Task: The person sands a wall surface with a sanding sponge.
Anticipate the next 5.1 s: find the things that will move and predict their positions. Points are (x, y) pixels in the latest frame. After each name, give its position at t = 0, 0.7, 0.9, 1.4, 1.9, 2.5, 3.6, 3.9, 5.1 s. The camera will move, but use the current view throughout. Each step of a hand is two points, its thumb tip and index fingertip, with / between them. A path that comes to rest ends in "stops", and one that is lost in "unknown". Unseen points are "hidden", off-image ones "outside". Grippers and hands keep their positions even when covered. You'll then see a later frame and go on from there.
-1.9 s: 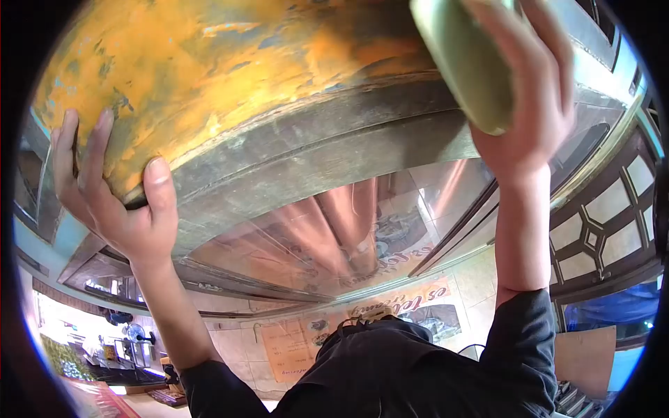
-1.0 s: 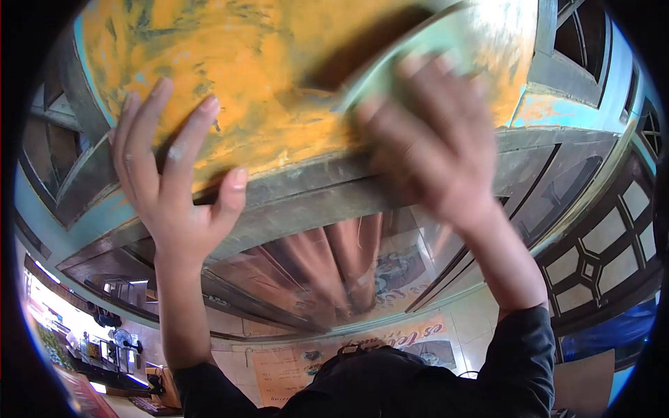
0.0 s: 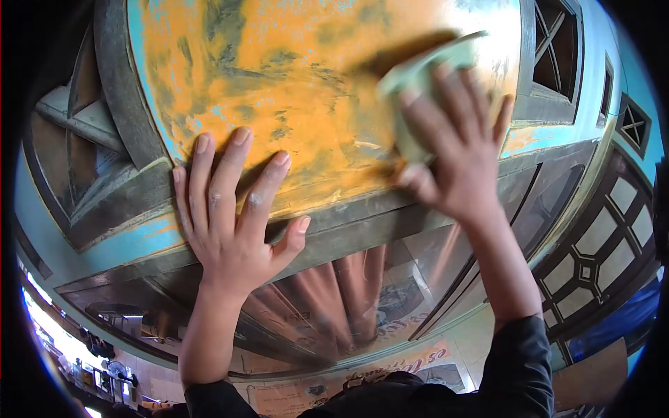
pale green sanding sponge: (433, 94) (464, 17) (377, 63) (424, 13) (383, 97) outside hidden hidden hidden
left hand: (301, 212)/(276, 154) (261, 124)/(245, 52) (235, 116)/(243, 49) (242, 118)/(240, 53) (451, 212)/(462, 128) (423, 95)/outside unknown
right hand: (391, 171)/(398, 92) (418, 93)/(418, 17) (373, 166)/(352, 77) (394, 116)/(378, 30) (406, 169)/(369, 125) (473, 85)/(470, 35) (502, 83)/(497, 32) (507, 83)/(503, 32) (491, 82)/(493, 34)

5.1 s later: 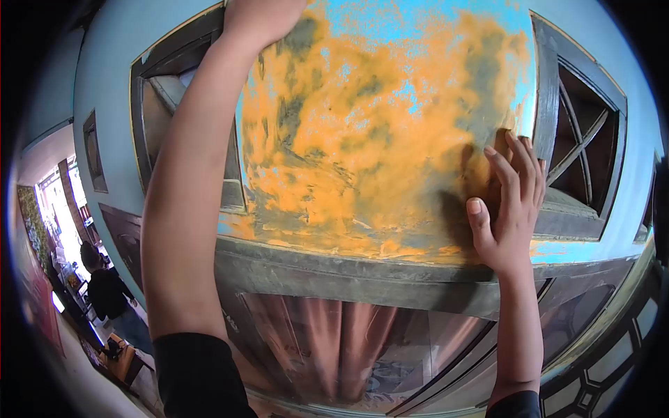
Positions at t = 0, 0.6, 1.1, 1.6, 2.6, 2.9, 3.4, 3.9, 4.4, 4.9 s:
pale green sanding sponge: hidden (271, 95) (329, 214) (191, 227) (226, 238) (213, 233) (215, 229) (217, 229) (220, 229) (222, 236)
left hand: outside (337, 141)/(352, 90) (352, 262)/(372, 229) (221, 239)/(209, 208) (249, 259)/(242, 223) (239, 251)/(230, 217) (238, 249)/(229, 215) unknown
right hand: (470, 196)/(490, 150) (465, 192)/(487, 145) (464, 191)/(486, 146) (450, 234)/(476, 187) (420, 275)/(452, 238) (417, 275)/(453, 237) unknown

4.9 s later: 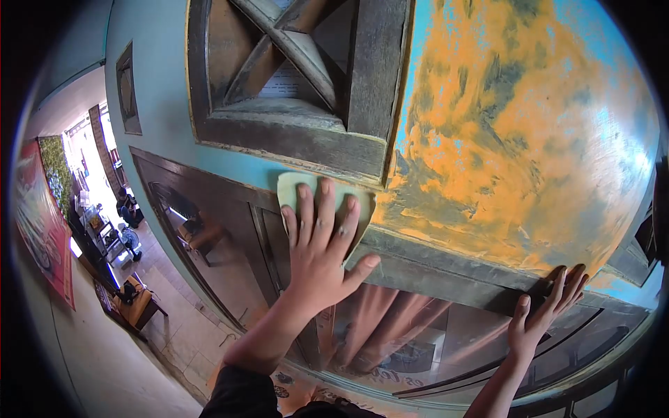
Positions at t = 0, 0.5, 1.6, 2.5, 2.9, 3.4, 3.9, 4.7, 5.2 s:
pale green sanding sponge: (324, 212) (324, 199) (330, 204) (356, 214) (353, 221) (438, 240) (483, 263) (470, 215) (495, 162)
left hand: (376, 255)/(351, 195) (372, 242)/(349, 184) (367, 241)/(361, 190) (397, 252)/(389, 194) (388, 258)/(382, 205) (446, 295)/(480, 261) (461, 300)/(473, 292) (361, 219)/(357, 164) (359, 215)/(359, 161)

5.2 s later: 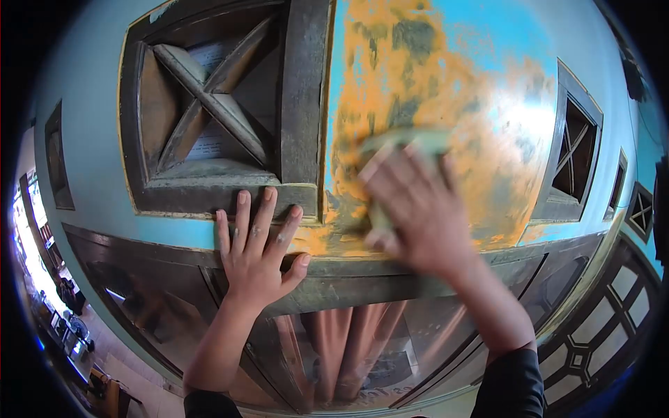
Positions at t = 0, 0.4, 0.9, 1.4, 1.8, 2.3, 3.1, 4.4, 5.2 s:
pale green sanding sponge: (406, 178) (403, 199) (511, 186) (529, 220) (522, 244) (550, 235) (526, 248) (508, 198) (488, 181)
left hand: (305, 250)/(294, 205) (302, 252)/(291, 207) (371, 270)/(381, 223) (424, 206)/(432, 148) (446, 228)/(462, 179) (470, 239)/(481, 196) unknown
right hand: (365, 234)/(365, 169) (370, 254)/(368, 192) (468, 217)/(489, 165) (490, 246)/(518, 207) (485, 274)/(508, 234) (515, 256)/(539, 227) (503, 273)/(518, 238) (474, 252)/(479, 196) (451, 237)/(454, 183)

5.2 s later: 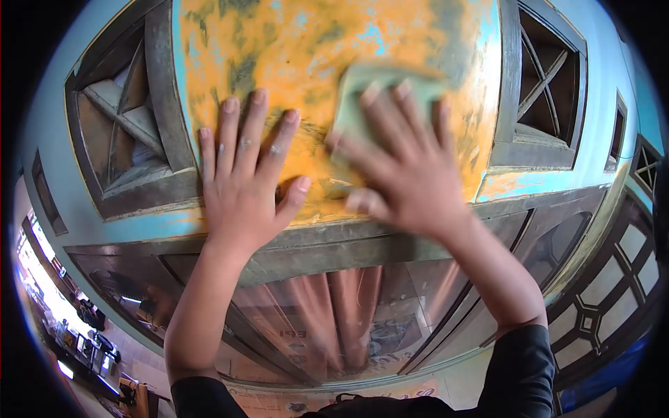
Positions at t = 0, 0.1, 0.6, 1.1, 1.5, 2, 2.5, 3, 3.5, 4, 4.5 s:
pale green sanding sponge: (389, 120) (366, 161) (400, 103) (426, 82) (484, 56) (330, 108) (319, 2) (395, 25) outside outside outside
left hand: (303, 173)/(288, 112) (300, 192)/(286, 131) (272, 145)/(260, 86) unknown
right hand: (345, 198)/(335, 132) (346, 226)/(330, 168) (358, 179)/(351, 115) (369, 148)/(380, 86) (430, 99)/(444, 46) (364, 170)/(337, 148) (469, 106)/(475, 65) (483, 120)/(499, 67) (488, 125)/(506, 58) (477, 125)/(496, 54) (475, 117)/(489, 54)

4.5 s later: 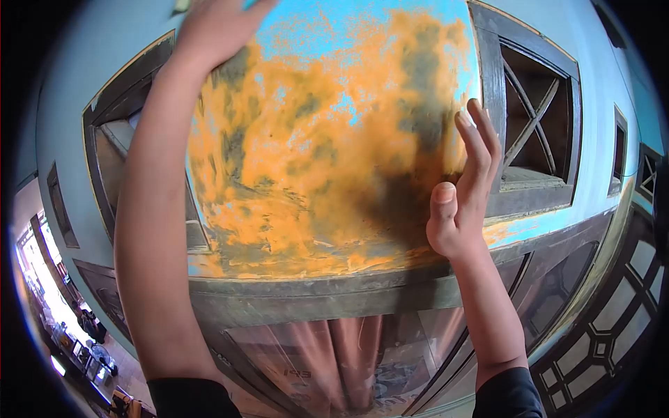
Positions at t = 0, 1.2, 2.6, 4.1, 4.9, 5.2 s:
pale green sanding sponge: (190, 4) (286, 77) (311, 220) (259, 258) (280, 259) (329, 249)
left hand: outside (326, 97)/(328, 52) (341, 254)/(339, 201) (293, 281)/(280, 239) (318, 307)/(296, 238) (340, 301)/(345, 244)
right hand: (436, 185)/(457, 112) (423, 176)/(456, 117) (429, 179)/(450, 127) (390, 277)/(409, 237) (384, 295)/(406, 255) (365, 316)/(375, 276)

